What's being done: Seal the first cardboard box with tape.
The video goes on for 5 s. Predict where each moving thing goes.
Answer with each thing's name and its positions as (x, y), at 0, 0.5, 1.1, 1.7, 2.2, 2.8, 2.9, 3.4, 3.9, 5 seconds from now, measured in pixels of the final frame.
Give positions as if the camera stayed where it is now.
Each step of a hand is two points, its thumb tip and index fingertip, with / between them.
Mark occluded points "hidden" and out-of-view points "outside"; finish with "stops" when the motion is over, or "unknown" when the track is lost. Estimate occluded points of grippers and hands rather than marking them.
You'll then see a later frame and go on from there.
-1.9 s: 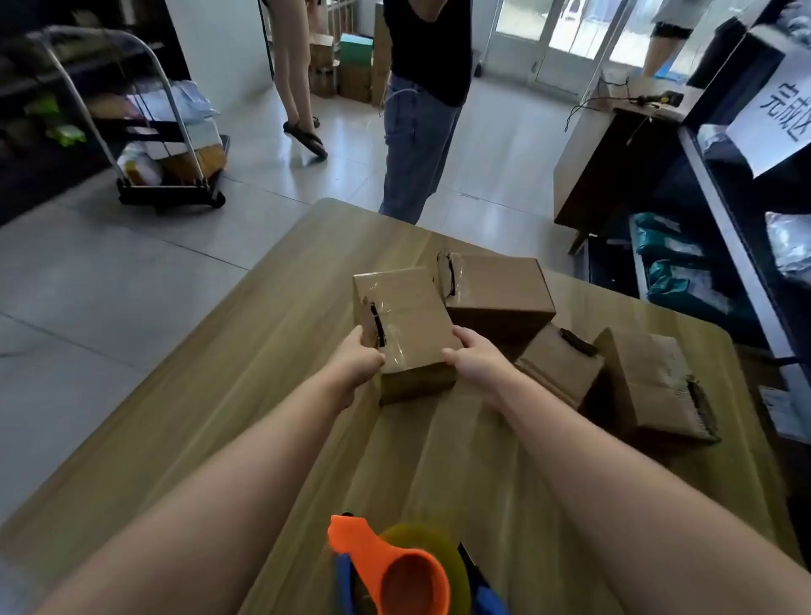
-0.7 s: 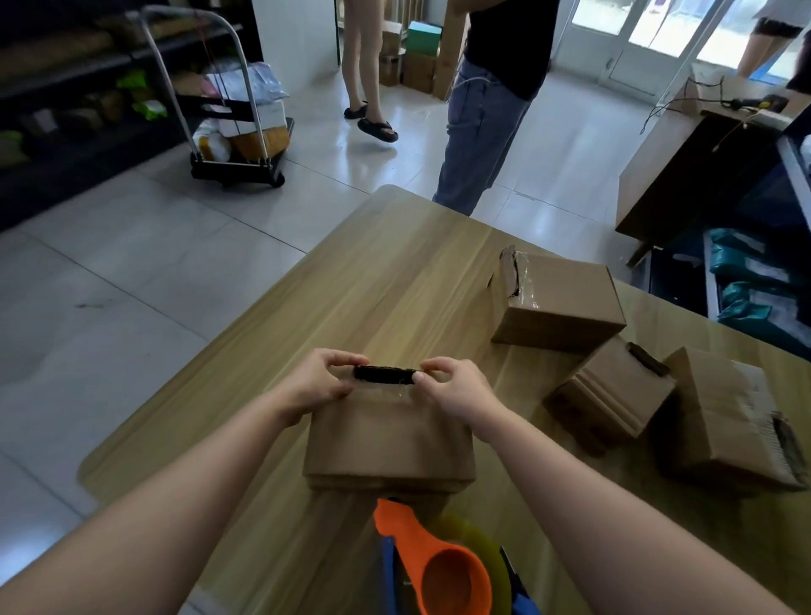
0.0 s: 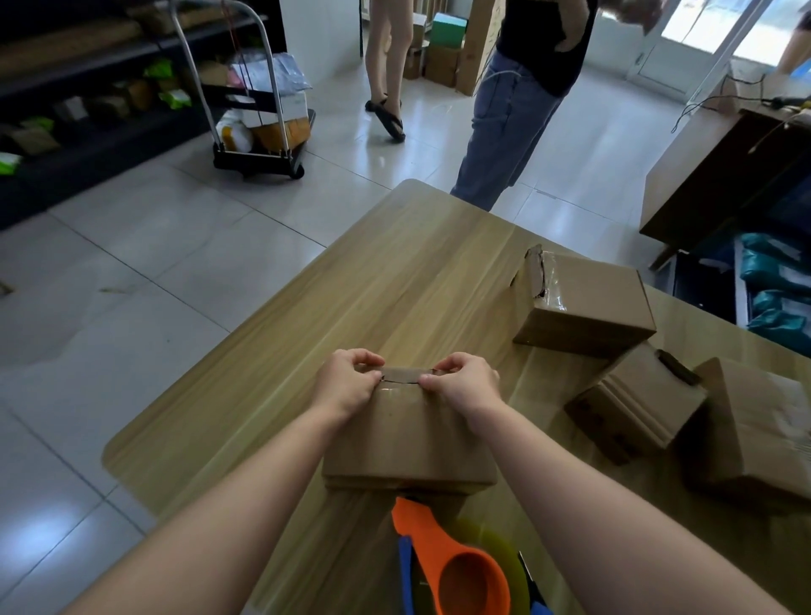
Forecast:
cardboard box with shipping label: (408, 434) (409, 434) (409, 434) (408, 434) (403, 433) (417, 448) (417, 448) (408, 449) stops
blue and orange tape dispenser: (459, 568) (459, 568) (459, 568) (459, 568) (459, 568) (452, 555) (453, 555) (456, 564) (480, 464) (538, 386)
left hand: (380, 371)/(384, 365) (383, 372)/(386, 369) (378, 367)/(384, 367) (378, 372)/(382, 355) (352, 385)/(368, 379) (361, 428)/(382, 431) (361, 432)/(382, 434) (412, 418)/(415, 473) (411, 387)/(409, 420) (368, 358)/(367, 371)
right hand: (418, 374)/(435, 378) (427, 375)/(430, 373) (427, 371)/(429, 371) (419, 369)/(432, 367) (413, 436)/(431, 436) outside/(435, 613) outside/(441, 611) outside/(481, 614) (478, 495)/(485, 483) (517, 366)/(533, 375)

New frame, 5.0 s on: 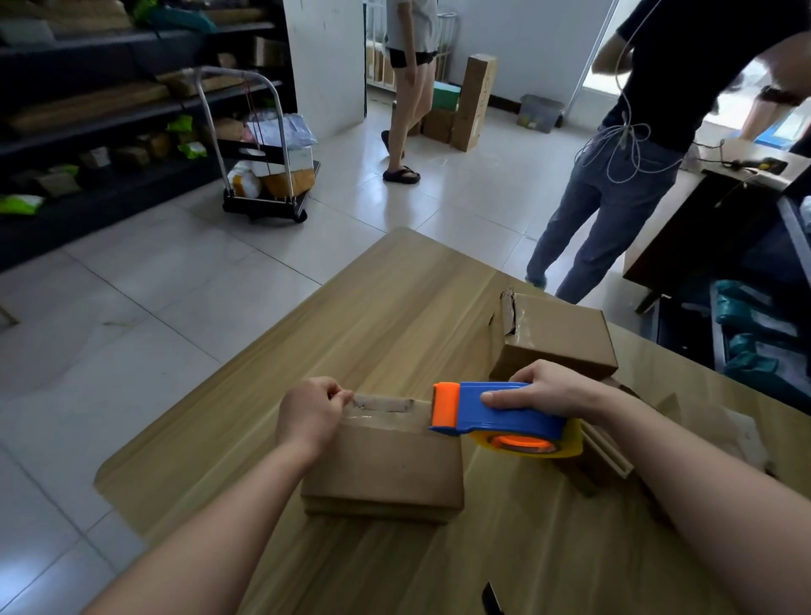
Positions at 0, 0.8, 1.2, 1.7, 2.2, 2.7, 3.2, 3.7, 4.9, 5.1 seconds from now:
blue and orange tape dispenser: (507, 416) (496, 415) (495, 416) (495, 415) (496, 420) (547, 446) (525, 439) (504, 450) (473, 388) (468, 390)
left hand: (350, 387)/(348, 399) (348, 381)/(341, 394) (351, 382)/(333, 384) (330, 399)/(336, 378) (407, 463)/(378, 385) (404, 468)/(378, 386) (405, 467)/(378, 387) (403, 469)/(377, 389) (397, 362)/(400, 375) (392, 360)/(387, 376)
right hand: (480, 395)/(498, 405) (468, 391)/(488, 400) (467, 390)/(489, 400) (467, 392)/(490, 397) (477, 400)/(491, 407) (521, 427)/(539, 434) (481, 417)/(520, 411) (482, 438)/(516, 441) (475, 374)/(469, 382) (462, 374)/(466, 384)

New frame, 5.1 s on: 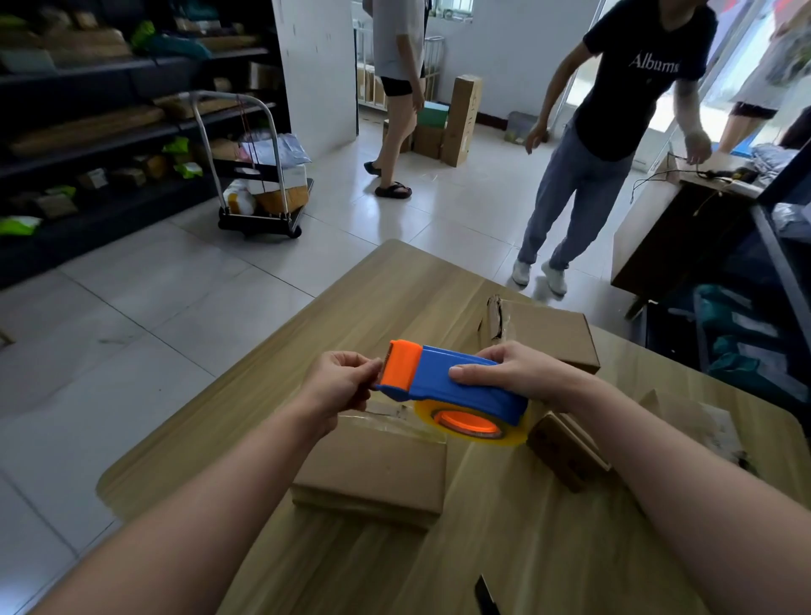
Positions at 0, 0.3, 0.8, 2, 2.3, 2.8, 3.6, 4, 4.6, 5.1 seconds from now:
cardboard box with shipping label: (371, 465) (371, 465) (371, 465) (371, 465) (371, 465) (377, 462) (380, 462) (379, 461) (371, 452) (427, 446)
blue and orange tape dispenser: (456, 389) (504, 402) (509, 428) (503, 436) (503, 438) (505, 440) (540, 450) (535, 462) (522, 466) (546, 404)
left hand: (383, 362)/(379, 377) (298, 357)/(296, 371) (300, 390)/(301, 404) (317, 402)/(316, 415) (317, 398)/(318, 415) (381, 405)/(354, 370) (403, 443)/(359, 372) (402, 441)/(360, 370) (468, 486)/(443, 401) (462, 426)/(453, 357)
right hand: (446, 371)/(452, 383) (486, 380)/(493, 388) (494, 412)/(498, 420) (483, 418)/(495, 429) (480, 420)/(496, 430) (483, 421)/(497, 432) (527, 434)/(529, 443) (513, 444)/(525, 452) (503, 448)/(514, 458) (529, 383)/(534, 392)

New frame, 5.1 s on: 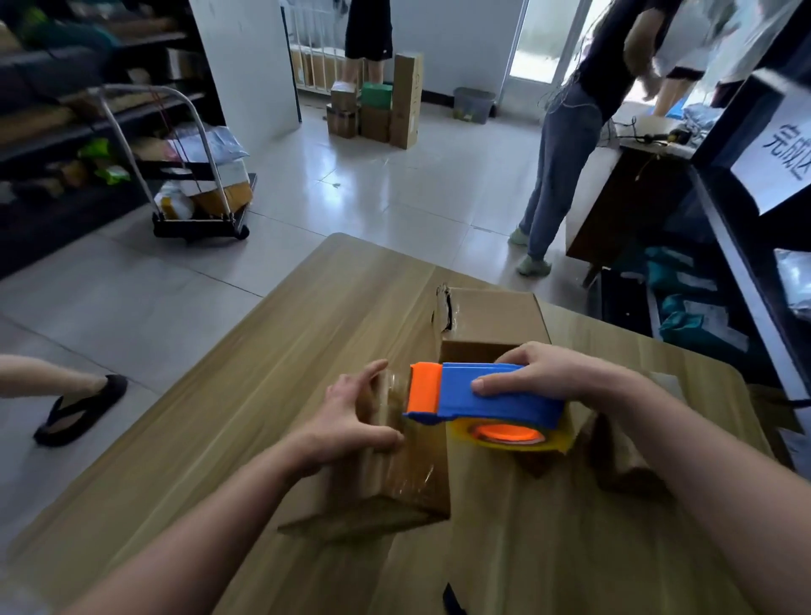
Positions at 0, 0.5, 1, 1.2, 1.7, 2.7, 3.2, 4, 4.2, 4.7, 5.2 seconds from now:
cardboard box with shipping label: (374, 459) (318, 473) (303, 479) (302, 478) (303, 478) (306, 476) (306, 477) (283, 479) (257, 480) (211, 501) (258, 510)
blue and orange tape dispenser: (489, 402) (382, 392) (377, 397) (431, 397) (480, 425) (491, 377) (491, 424) (449, 434) (403, 422) (310, 424) (299, 435)
left hand: (402, 438)/(393, 360) (323, 475)/(307, 360) (314, 469)/(304, 375) (315, 472)/(304, 379) (314, 478)/(304, 376) (314, 484)/(309, 372) (314, 482)/(308, 371) (277, 485)/(297, 389) (234, 483)/(259, 390) (217, 455)/(218, 361) (221, 494)/(225, 421)
right hand: (467, 383)/(478, 389) (325, 370)/(374, 361) (323, 375)/(378, 371) (379, 379)/(429, 375) (437, 401)/(468, 401) (437, 360)/(475, 359) (455, 407)/(476, 403) (416, 413)/(440, 421) (370, 403)/(402, 407) (267, 411)/(310, 405) (260, 420)/(300, 418)

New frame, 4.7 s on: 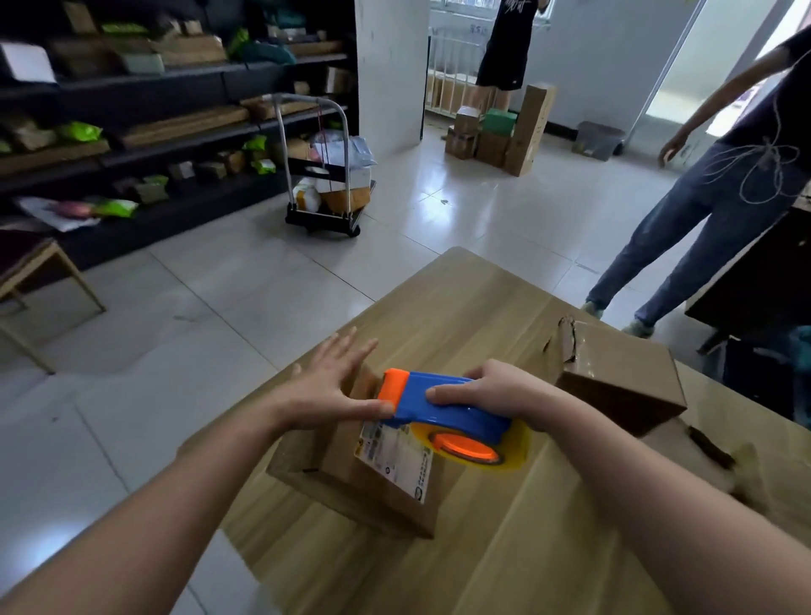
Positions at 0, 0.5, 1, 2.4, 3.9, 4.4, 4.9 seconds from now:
cardboard box with shipping label: (359, 457) (378, 478) (378, 489) (379, 487) (423, 470) (406, 469) (399, 465)
blue and orange tape dispenser: (452, 415) (441, 422) (465, 441) (539, 478) (514, 411) (508, 412) (544, 423)
left hand: (391, 417)/(378, 339) (362, 454)/(369, 392) (345, 485)/(347, 426) (349, 485)/(350, 411) (437, 469)/(439, 383) (405, 461)/(418, 385) (394, 457)/(411, 388)
right hand: (423, 392)/(450, 398) (415, 399)/(440, 407) (427, 422)/(460, 421) (511, 451)/(528, 456) (478, 385)/(505, 393) (475, 385)/(499, 397) (523, 400)/(528, 410)

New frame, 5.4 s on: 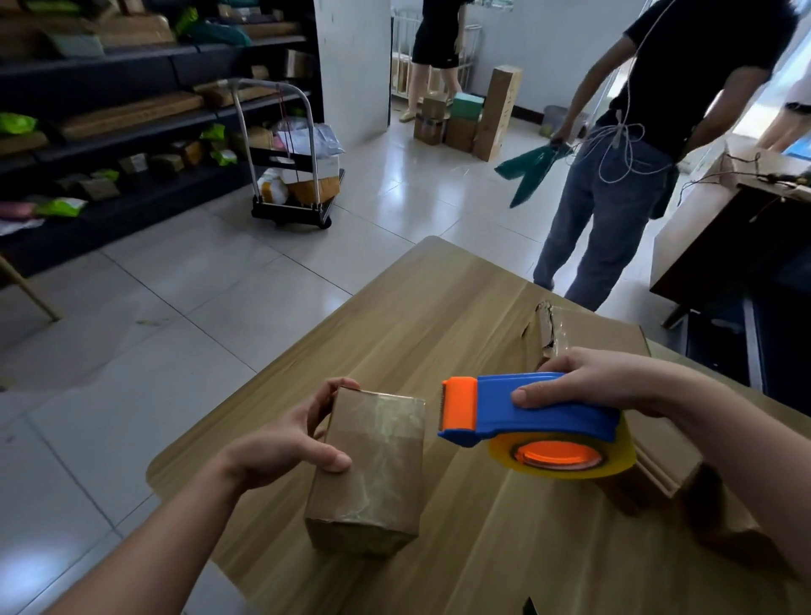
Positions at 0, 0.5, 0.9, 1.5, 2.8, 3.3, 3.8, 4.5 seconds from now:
cardboard box with shipping label: (367, 469) (357, 468) (360, 473) (363, 475) (365, 476) (374, 478) (376, 482) (418, 475)
blue and orange tape dispenser: (539, 422) (507, 432) (509, 442) (553, 474) (522, 470) (602, 551) (604, 559) (623, 564)
left hand: (348, 468)/(366, 394) (338, 466)/(359, 379) (422, 469)/(398, 377) (419, 484)/(401, 380) (426, 486)/(396, 377) (431, 468)/(402, 374) (430, 473)/(399, 376) (426, 468)/(391, 371)
right hand: (512, 405)/(521, 406) (484, 417)/(497, 419) (467, 414)/(494, 421) (509, 445)/(520, 449) (496, 458)/(523, 460) (568, 561)/(587, 533) (589, 602)/(596, 564) (462, 439)/(478, 414)

